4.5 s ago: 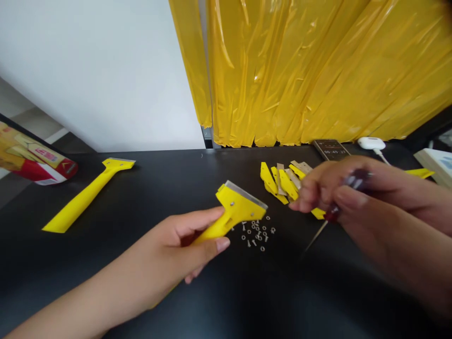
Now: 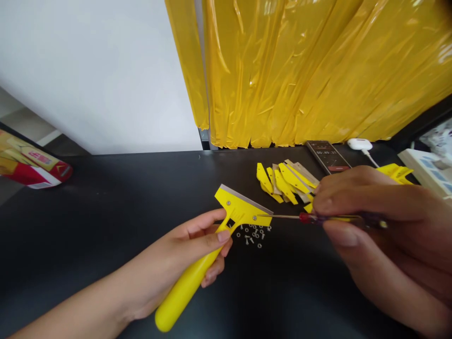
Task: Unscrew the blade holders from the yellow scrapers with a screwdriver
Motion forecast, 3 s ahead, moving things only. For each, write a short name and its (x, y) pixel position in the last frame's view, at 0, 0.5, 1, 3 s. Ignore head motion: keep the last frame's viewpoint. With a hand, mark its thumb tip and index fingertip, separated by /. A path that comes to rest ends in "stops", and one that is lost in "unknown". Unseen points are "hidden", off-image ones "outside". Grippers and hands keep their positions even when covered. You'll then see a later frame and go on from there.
small screwdriver with red and blue handle: (318, 218) (302, 221) (293, 204) hidden
left hand: (234, 230)/(237, 226) (233, 233)/(234, 215) (242, 243)/(246, 243) (234, 233)/(229, 237)
right hand: (318, 235)/(321, 222) (303, 227)/(300, 225) (292, 210)/(309, 231) unknown

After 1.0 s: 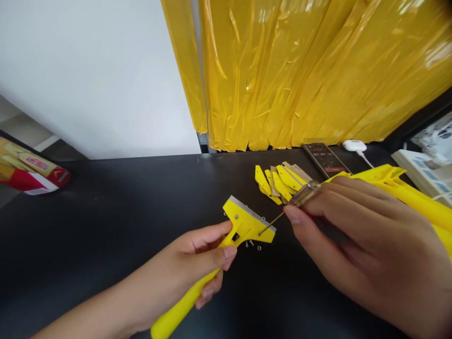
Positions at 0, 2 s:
left hand: (242, 245)/(246, 245) (235, 235)/(229, 239)

